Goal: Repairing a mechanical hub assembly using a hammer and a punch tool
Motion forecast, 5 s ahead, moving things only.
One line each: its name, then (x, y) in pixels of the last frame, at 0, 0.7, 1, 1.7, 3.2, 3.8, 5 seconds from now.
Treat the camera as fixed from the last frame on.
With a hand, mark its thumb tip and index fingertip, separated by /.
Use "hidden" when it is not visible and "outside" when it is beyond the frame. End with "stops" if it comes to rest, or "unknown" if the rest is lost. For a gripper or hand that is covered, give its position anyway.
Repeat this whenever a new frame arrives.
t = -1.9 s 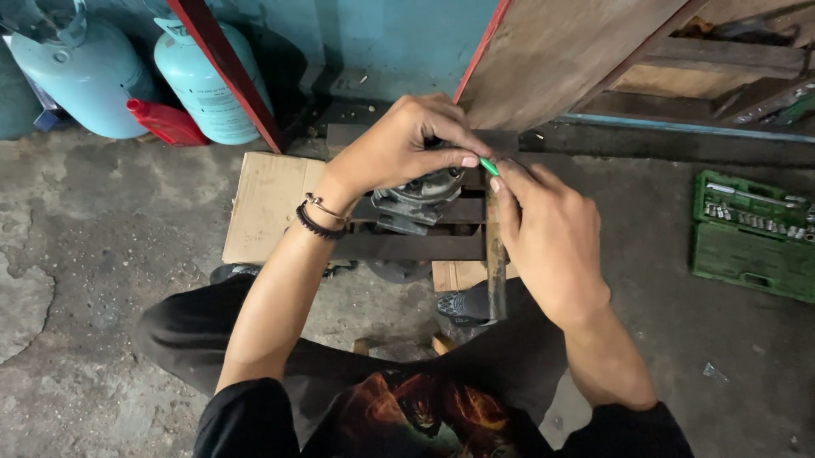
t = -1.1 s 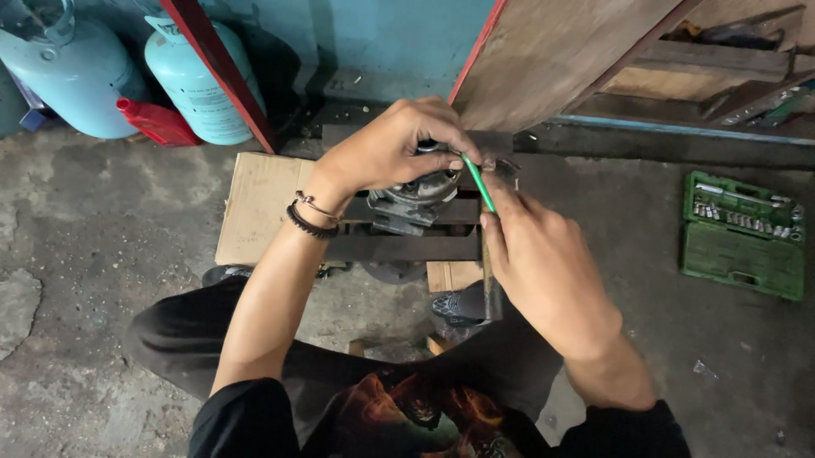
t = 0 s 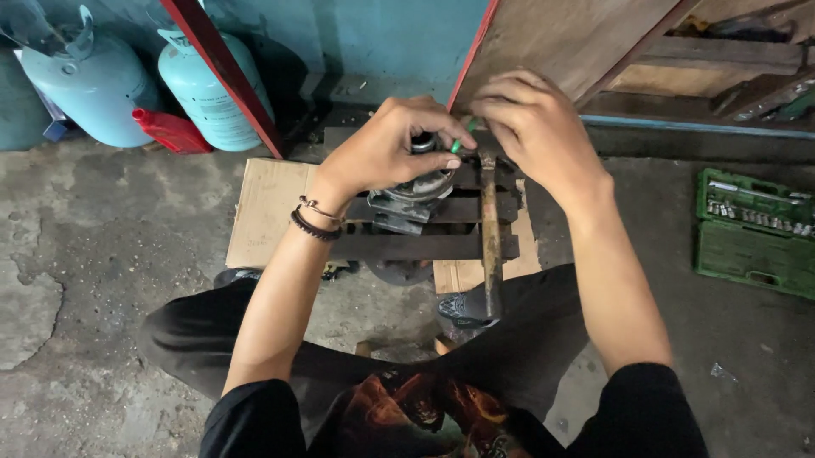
green L-shaped hex key: (470, 127) (406, 199) (461, 214) (516, 145) (510, 157) (416, 209) (510, 141)
left hand: (456, 170)/(471, 143) (458, 164)/(470, 158) (460, 158)/(469, 153) (463, 158)/(466, 150) (450, 166)/(451, 160) (449, 164)/(463, 156) (458, 162)/(464, 149)
right hand: (492, 125)/(475, 111) (386, 216)/(377, 219) (456, 237)/(427, 228) (542, 150)/(532, 142) (542, 165)/(539, 171) (405, 229)/(392, 229) (532, 148)/(519, 140)

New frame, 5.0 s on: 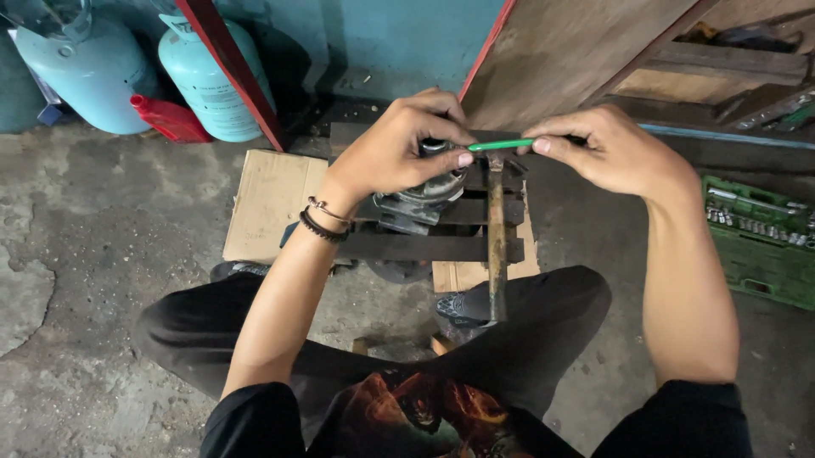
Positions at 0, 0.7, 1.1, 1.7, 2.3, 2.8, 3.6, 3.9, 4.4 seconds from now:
green L-shaped hex key: (521, 142) (519, 137) (514, 129) (499, 118) (461, 226) (461, 222) (515, 144) (515, 192) (425, 211)
left hand: (469, 162)/(475, 150) (477, 169)/(472, 163) (477, 169)/(474, 161) (475, 164)/(465, 166) (463, 169)/(471, 168) (465, 161)/(475, 156) (459, 166)/(466, 157) (464, 169)/(471, 158) (440, 167)/(472, 161)
right hand: (542, 150)/(528, 141) (539, 143)/(524, 130) (533, 131)/(520, 118) (516, 117)/(504, 107) (459, 234)/(445, 245) (453, 226)/(434, 234) (531, 148)/(515, 132) (528, 197)/(525, 214) (425, 208)/(402, 216)

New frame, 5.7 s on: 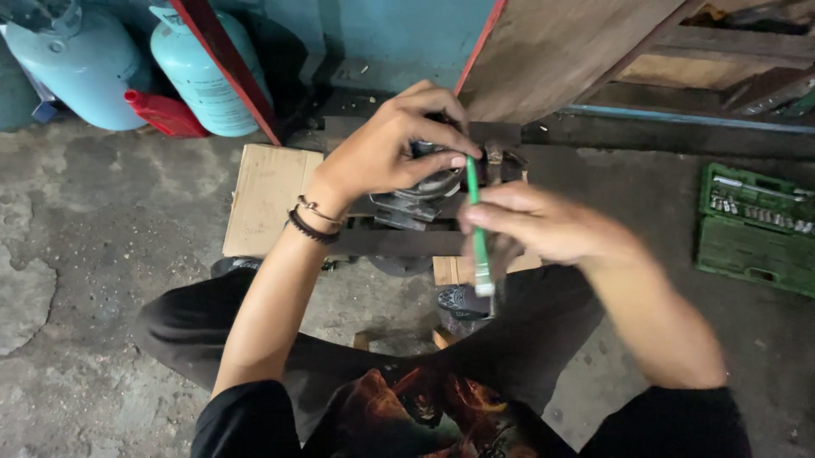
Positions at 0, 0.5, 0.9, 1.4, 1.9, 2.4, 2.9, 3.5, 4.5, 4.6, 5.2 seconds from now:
green L-shaped hex key: (478, 223) (436, 218) (523, 172) (519, 140) (517, 140) (421, 210) (509, 205) (518, 154) (483, 217) (504, 206) (517, 149)
left hand: (463, 169)/(477, 159) (444, 166)/(471, 162) (468, 169)/(471, 151) (472, 163)/(471, 148) (472, 166)/(468, 161) (442, 169)/(472, 166) (469, 168)/(477, 153) stops
right hand: (474, 217)/(472, 239) (438, 215)/(418, 228) (523, 179)/(515, 183) (528, 146)/(514, 129) (531, 149)/(516, 138) (434, 193)/(414, 211) (510, 204)/(494, 202) (528, 159)/(511, 151) (484, 222)/(460, 214) (503, 208)/(485, 207) (525, 153)/(506, 148)

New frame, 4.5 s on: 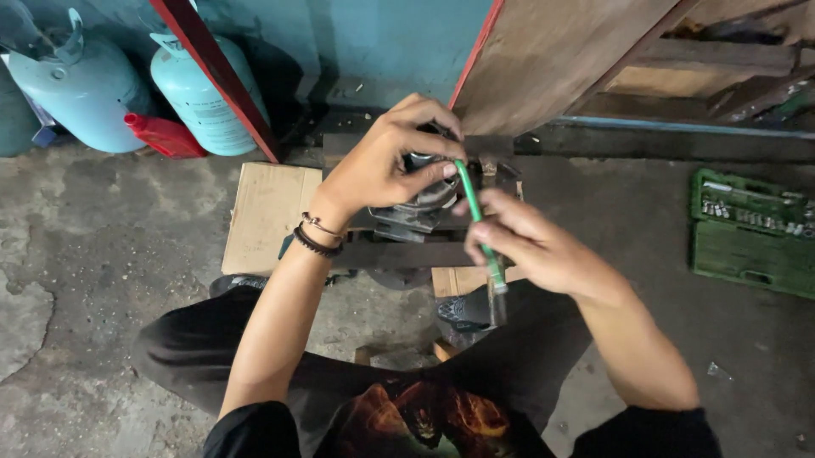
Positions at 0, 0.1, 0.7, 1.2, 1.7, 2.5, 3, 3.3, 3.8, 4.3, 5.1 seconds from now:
green L-shaped hex key: (479, 221) (499, 210) (510, 155) (505, 151) (503, 211) (467, 227) (509, 166) (509, 160) (510, 186) (416, 222) (508, 172)
right hand: (480, 225)/(457, 219) (498, 213)/(481, 212) (517, 158)/(500, 154) (526, 158)/(499, 138) (507, 215)/(509, 233) (466, 228)/(433, 219) (516, 172)/(499, 164) (513, 164)/(500, 158) (514, 190)/(509, 203) (429, 201)/(410, 213) (521, 176)/(502, 164)

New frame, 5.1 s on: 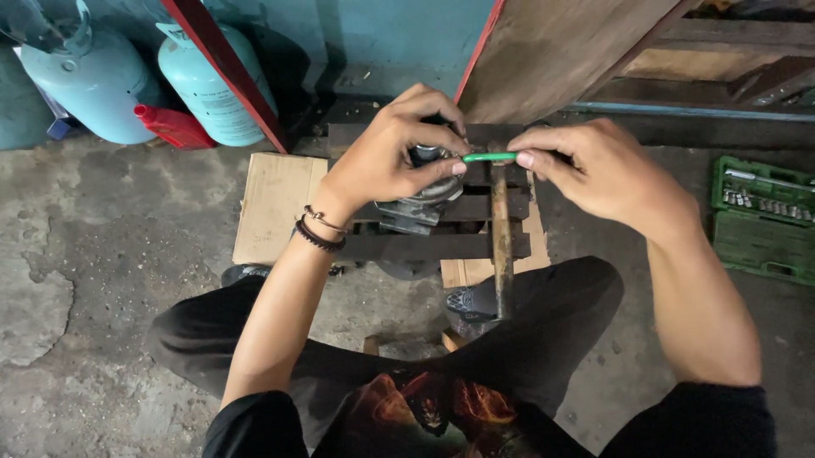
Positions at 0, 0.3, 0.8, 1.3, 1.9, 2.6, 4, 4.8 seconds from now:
green L-shaped hex key: (516, 156) (515, 144) (458, 225) (452, 220) (516, 152) (515, 139) (522, 176) (465, 231)
left hand: (466, 170)/(467, 161) (464, 167)/(463, 156) (447, 170)/(470, 164) (461, 168)/(469, 153) (462, 165)/(463, 155) (460, 162)/(462, 153) (467, 169)/(467, 159) (446, 176)/(467, 169)
right hand: (530, 161)/(509, 149) (528, 152)/(513, 141) (453, 208)/(449, 232) (448, 220)/(420, 210) (525, 157)/(505, 145) (525, 145)/(508, 137) (520, 181)/(509, 180) (464, 214)/(459, 233)

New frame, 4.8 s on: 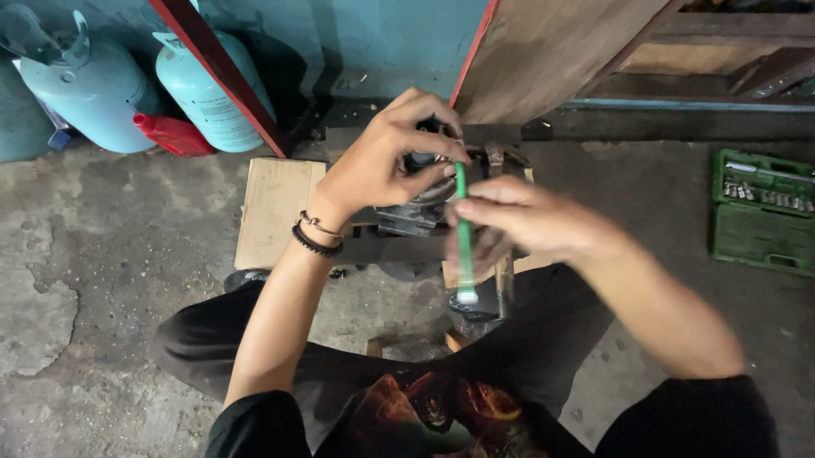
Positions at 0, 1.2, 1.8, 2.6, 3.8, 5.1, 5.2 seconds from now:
green L-shaped hex key: (463, 229) (514, 154) (454, 224) (506, 187) (420, 213) (509, 143) (508, 137)
left hand: (443, 175)/(464, 167) (461, 162)/(461, 152) (451, 171)/(464, 161) (457, 170)/(463, 155) (449, 175)/(465, 166) (457, 173)/(460, 162) (459, 170)/(461, 160)
right hand: (463, 212)/(458, 231) (510, 158)/(501, 163) (458, 193)/(447, 212) (508, 194)/(498, 195) (426, 200)/(405, 208) (527, 146)/(514, 132) (524, 143)/(511, 124)

